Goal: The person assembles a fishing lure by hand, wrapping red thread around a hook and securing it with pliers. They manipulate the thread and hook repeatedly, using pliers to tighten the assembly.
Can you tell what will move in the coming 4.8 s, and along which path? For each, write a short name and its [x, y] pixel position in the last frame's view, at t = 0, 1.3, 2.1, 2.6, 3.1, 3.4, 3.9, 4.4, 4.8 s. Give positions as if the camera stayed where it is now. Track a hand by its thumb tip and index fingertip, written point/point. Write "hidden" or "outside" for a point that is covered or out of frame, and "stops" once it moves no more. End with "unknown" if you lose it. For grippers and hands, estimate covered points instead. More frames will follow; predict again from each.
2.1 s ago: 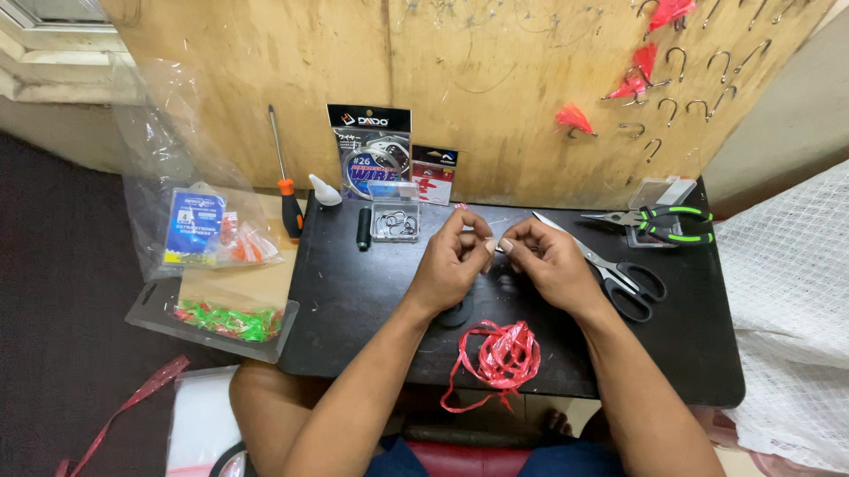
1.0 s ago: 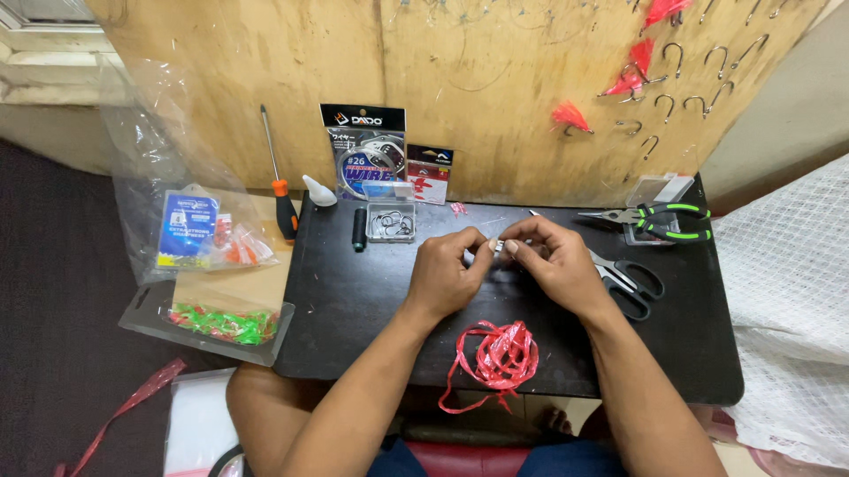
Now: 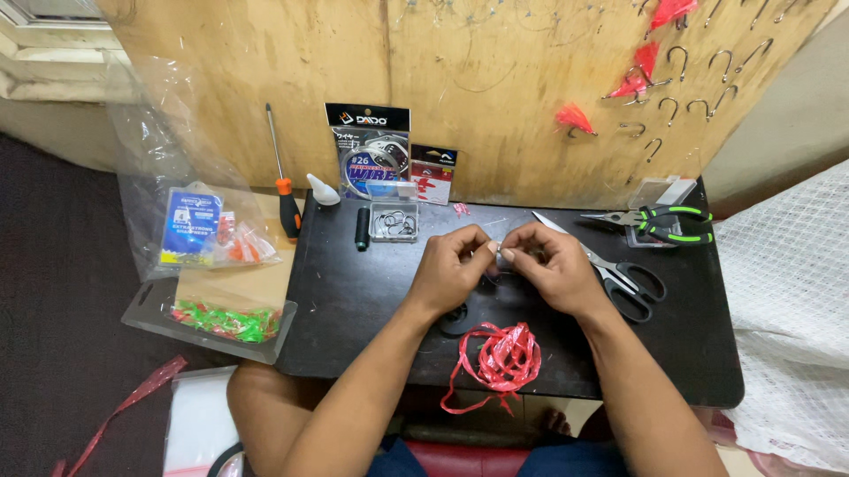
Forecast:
left hand: [496, 246]/[498, 260] [497, 245]/[504, 240] [484, 243]/[486, 250] [499, 250]/[501, 247] [485, 238]/[486, 243] [501, 254]/[500, 252] [500, 257]/[492, 258] [487, 243]/[488, 251] [499, 247]/[500, 239]
right hand: [505, 256]/[503, 249] [514, 248]/[507, 248] [502, 252]/[495, 243] [517, 242]/[510, 242] [500, 260]/[484, 251] [513, 247]/[506, 249] [519, 244]/[511, 248] [499, 255]/[493, 245] [517, 247]/[512, 246]

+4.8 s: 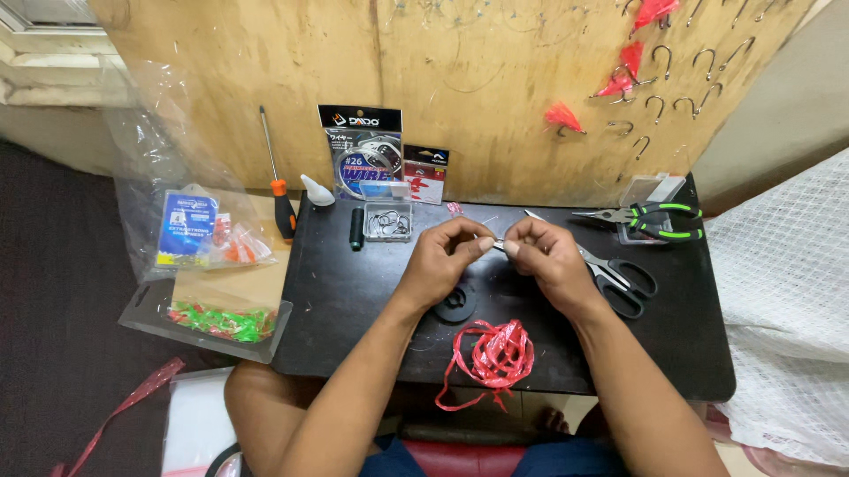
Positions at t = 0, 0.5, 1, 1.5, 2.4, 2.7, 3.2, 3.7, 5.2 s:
left hand: [491, 246]/[492, 238] [486, 248]/[484, 252] [497, 252]/[494, 254] [488, 233]/[487, 234] [483, 236]/[472, 218] [490, 243]/[494, 234] [490, 255]/[503, 252] [496, 254]/[500, 248] [493, 248]/[495, 245]
right hand: [509, 245]/[505, 245] [491, 257]/[485, 241] [495, 250]/[493, 245] [500, 239]/[501, 237] [494, 244]/[495, 235] [519, 230]/[521, 225] [527, 217]/[523, 216] [534, 209]/[505, 227] [537, 256]/[533, 245]

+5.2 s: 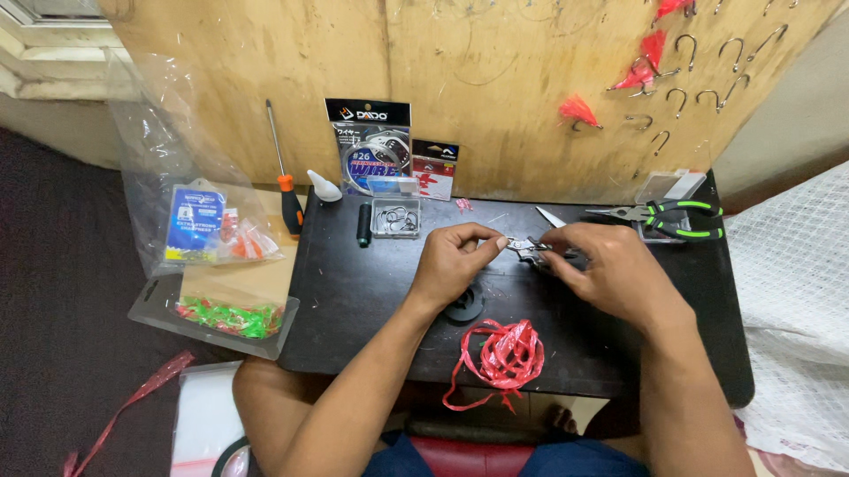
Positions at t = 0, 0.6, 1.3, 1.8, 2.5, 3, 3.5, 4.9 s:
small metal fishing hook: [507, 241] [509, 240] [512, 244] [501, 239] [504, 236] [504, 234] [501, 233] [475, 243]
thin clear fishing line: [525, 248] [540, 243] [543, 240] [535, 238] [531, 250] [544, 237] [546, 235] [519, 259]
left hand: [501, 245]/[503, 241] [503, 243]/[506, 241] [510, 249]/[511, 246] [504, 239]/[508, 234] [501, 237]/[502, 231] [499, 234]/[499, 229] [497, 232]/[497, 227] [471, 240]/[474, 240]
right hand: [546, 253]/[542, 241] [581, 245]/[571, 238] [578, 234]/[576, 229] [575, 240]/[570, 235] [560, 262]/[558, 255] [590, 236]/[587, 236] [595, 235]/[592, 238] [564, 272]/[566, 281]

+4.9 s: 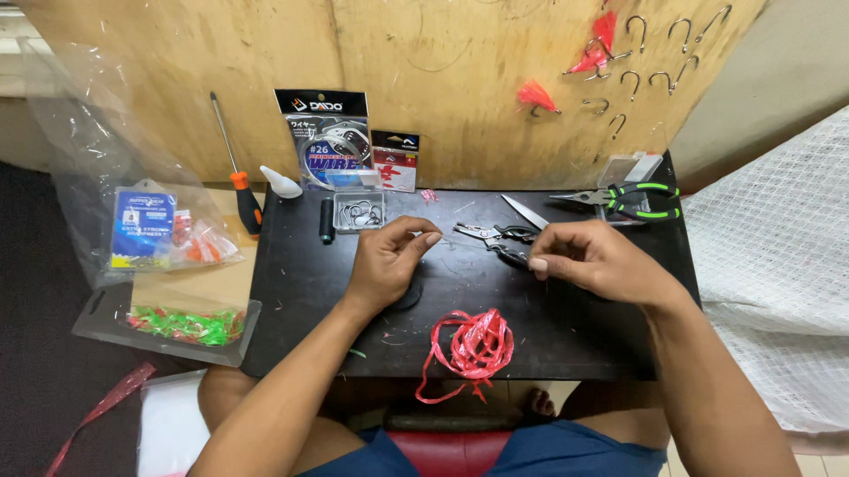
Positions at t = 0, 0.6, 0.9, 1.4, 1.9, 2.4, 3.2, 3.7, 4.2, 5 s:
thin clear fishing line: [486, 250] [481, 252] [486, 245] [498, 244] [510, 237] [479, 251] [475, 252] [468, 255] [474, 252] [475, 241]
left hand: [436, 233]/[440, 233] [444, 245]/[446, 241] [440, 243]/[441, 241] [440, 242]/[419, 255] [429, 235]/[392, 253] [401, 252]/[360, 271] [396, 250]/[354, 274] [394, 248]/[349, 270] [391, 247]/[350, 273] [383, 243]/[347, 272]
right hand: [530, 261]/[533, 271] [518, 255]/[508, 252] [530, 246]/[516, 244] [553, 242]/[540, 239] [594, 239]/[585, 240] [553, 246]/[553, 253] [557, 254]/[578, 274] [548, 258]/[567, 259] [555, 257]/[578, 281] [570, 237]/[590, 262]

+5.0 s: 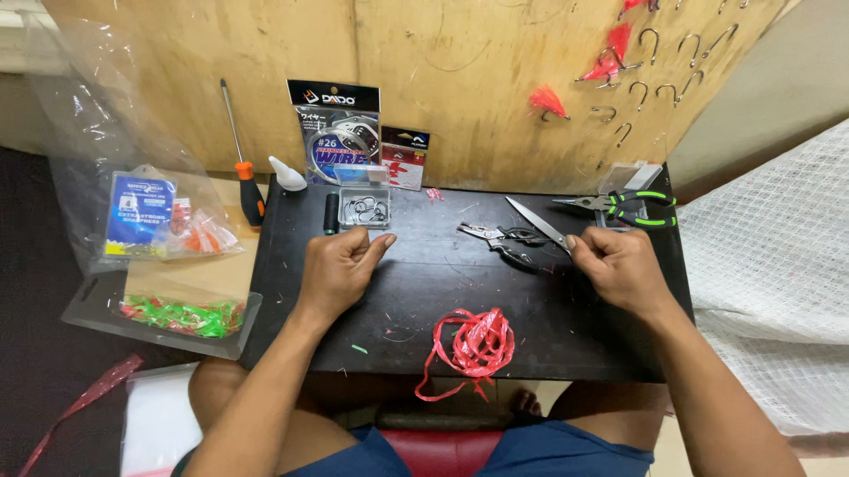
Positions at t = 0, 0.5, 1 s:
left hand: [389, 239]/[352, 266] [397, 238]/[371, 238] [357, 222]/[349, 225]
right hand: [571, 240]/[590, 265] [566, 209]/[569, 213] [579, 218]/[579, 212]

